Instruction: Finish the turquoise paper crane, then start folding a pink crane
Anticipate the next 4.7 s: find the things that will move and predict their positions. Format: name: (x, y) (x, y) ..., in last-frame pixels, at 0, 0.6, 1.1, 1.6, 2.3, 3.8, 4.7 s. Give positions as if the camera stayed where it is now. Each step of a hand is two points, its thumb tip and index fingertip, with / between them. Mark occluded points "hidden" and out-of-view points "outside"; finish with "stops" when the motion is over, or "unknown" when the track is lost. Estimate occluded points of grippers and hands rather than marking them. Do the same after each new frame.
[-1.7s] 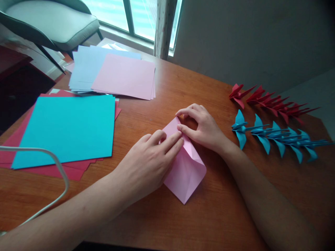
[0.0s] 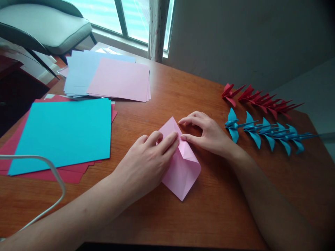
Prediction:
left hand: (164, 157)/(178, 141) (165, 156)/(179, 140) (165, 157)/(178, 141) (165, 156)/(178, 141) (164, 157)/(178, 140) (165, 156)/(178, 141) (166, 153)/(175, 133)
right hand: (182, 136)/(179, 127) (182, 137)/(179, 127) (182, 135)/(179, 126) (176, 122)/(179, 119) (173, 113)/(181, 117) (173, 113)/(179, 115) (205, 141)/(189, 127)

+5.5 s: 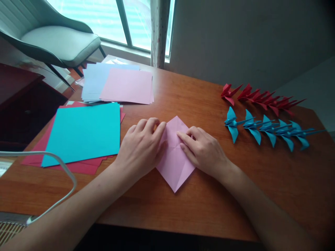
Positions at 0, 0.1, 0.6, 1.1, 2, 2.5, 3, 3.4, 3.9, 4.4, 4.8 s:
creased pink origami paper: (175, 153) (174, 152) (175, 153) (174, 154) (176, 152) (179, 152) (179, 152) stops
left hand: (165, 139)/(164, 128) (164, 136)/(157, 129) (167, 138)/(166, 138) (162, 138)/(167, 126) (159, 142)/(168, 123) (169, 147)/(176, 123) (170, 154)/(182, 136) (172, 157)/(183, 141) (172, 158)/(183, 143) stops
right hand: (182, 145)/(177, 136) (182, 146)/(177, 135) (181, 147)/(177, 136) (181, 146)/(178, 142) (184, 141)/(182, 134) (186, 139)/(183, 132) (186, 139)/(183, 124) (186, 139)/(181, 125) stops

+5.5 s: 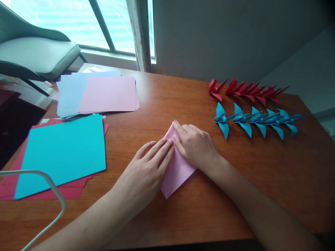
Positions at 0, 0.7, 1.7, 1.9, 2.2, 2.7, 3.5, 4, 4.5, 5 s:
left hand: (165, 166)/(175, 148) (166, 167)/(174, 149) (165, 167)/(175, 150) (164, 168)/(175, 150) (165, 168)/(175, 148) (160, 169)/(173, 148) (162, 169)/(173, 148) (160, 169)/(173, 149) (160, 168)/(173, 148) (158, 168)/(173, 149)
right hand: (176, 136)/(173, 122) (175, 135)/(174, 121) (175, 135)/(174, 122) (176, 135)/(174, 122) (174, 143)/(166, 134) (166, 134)/(171, 113) (165, 134)/(169, 117) (177, 120)/(179, 113) (164, 136)/(167, 117) (178, 118)/(176, 113)

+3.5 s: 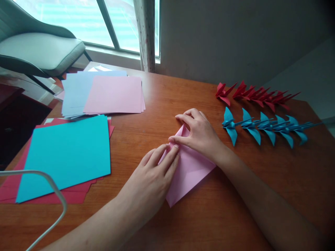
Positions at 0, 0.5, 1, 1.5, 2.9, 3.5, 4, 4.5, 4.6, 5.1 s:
creased pink origami paper: (182, 165) (183, 164) (182, 165) (183, 164) (183, 165) (184, 165) (180, 164) (175, 175) (177, 170) (178, 171)
left hand: (168, 174)/(179, 153) (166, 175)/(180, 153) (166, 173)/(180, 153) (163, 173)/(179, 153) (164, 173)/(179, 153) (163, 173)/(179, 153) (161, 158)/(172, 143) (162, 144)/(158, 124) (160, 144)/(155, 120) (164, 156)/(170, 142)
right hand: (171, 138)/(175, 120) (184, 123)/(186, 116) (170, 140)/(173, 120) (184, 121)/(183, 117) (171, 139)/(175, 120) (182, 123)/(183, 114) (184, 134)/(180, 126) (193, 148)/(193, 156) (193, 146)/(197, 156) (192, 150)/(193, 151)

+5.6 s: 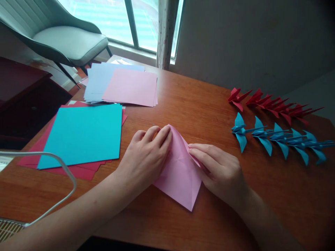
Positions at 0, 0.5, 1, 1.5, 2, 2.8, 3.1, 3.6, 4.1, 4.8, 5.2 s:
left hand: (165, 147)/(173, 133) (170, 148)/(168, 127) (169, 147)/(169, 126) (168, 148)/(169, 127) (168, 147)/(168, 127) (170, 158)/(177, 146) (172, 160)/(179, 147) (171, 161)/(181, 149) stops
right hand: (197, 160)/(187, 153) (195, 162)/(182, 154) (191, 167)/(179, 160) (188, 168)/(177, 163) (186, 170)/(177, 164) (185, 168)/(178, 161) (183, 178)/(178, 163) (182, 133)/(181, 131) (182, 130)/(181, 131) (180, 130)/(181, 131) (179, 126)/(182, 129)

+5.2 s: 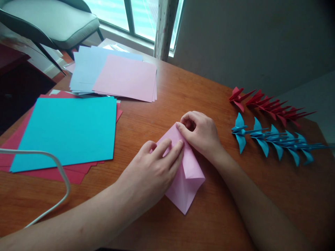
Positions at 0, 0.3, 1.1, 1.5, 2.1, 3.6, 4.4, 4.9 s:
right hand: (179, 124)/(183, 128) (178, 118)/(184, 124) (179, 120)/(183, 124) (187, 142)/(191, 141) (182, 131)/(190, 137) (177, 123)/(190, 126) (187, 145)/(199, 137) (177, 120)/(189, 119)

